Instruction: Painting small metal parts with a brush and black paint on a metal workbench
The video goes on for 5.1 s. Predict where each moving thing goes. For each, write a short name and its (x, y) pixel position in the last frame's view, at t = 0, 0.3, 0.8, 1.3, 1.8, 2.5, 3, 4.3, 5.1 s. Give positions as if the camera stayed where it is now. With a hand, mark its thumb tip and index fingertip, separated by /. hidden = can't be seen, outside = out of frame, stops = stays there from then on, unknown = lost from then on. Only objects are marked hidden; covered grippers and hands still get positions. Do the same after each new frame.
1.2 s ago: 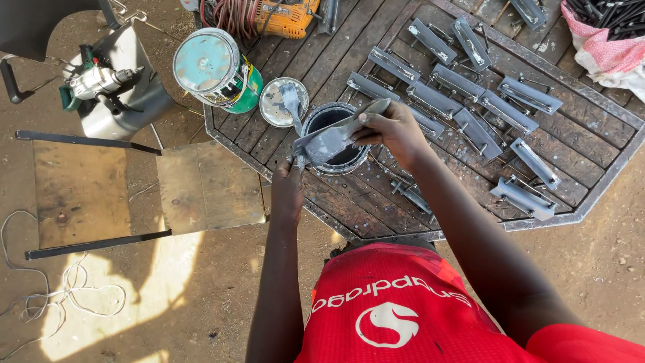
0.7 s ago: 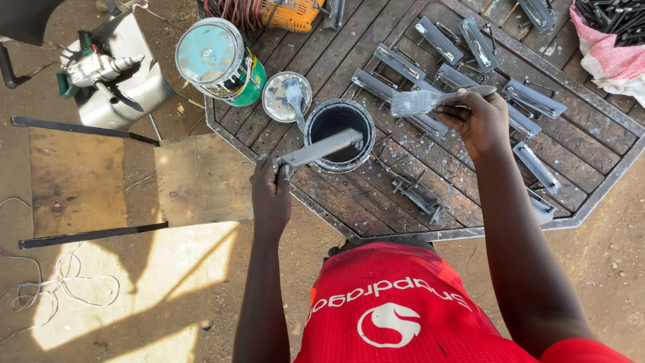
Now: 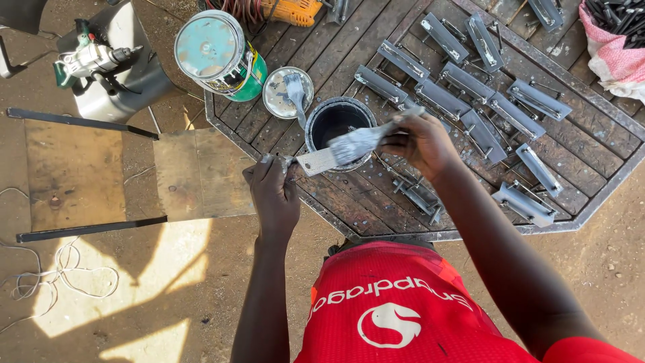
paintbrush coated in grey paint: (375, 134) (417, 132) (401, 122) (384, 100) (405, 97) (385, 63) (356, 125) (342, 138) (341, 143)
grey metal angle bracket: (322, 160) (325, 157) (301, 126) (310, 117) (306, 116) (298, 132) (293, 146) (310, 168) (304, 169)
left hand: (294, 168)/(289, 172) (281, 160)/(283, 163) (311, 172)/(309, 174) (314, 167)/(310, 173) (314, 167)/(308, 173) (301, 176)/(298, 183) (287, 184)/(290, 190) (305, 188)/(312, 186) (300, 176)/(308, 181)
right hand: (395, 119)/(393, 118) (433, 122)/(434, 124) (411, 131)/(409, 120) (395, 107)/(393, 97) (425, 106)/(427, 98) (421, 84)/(395, 66) (360, 149)/(353, 145) (312, 190)/(321, 187) (308, 183)/(319, 181)

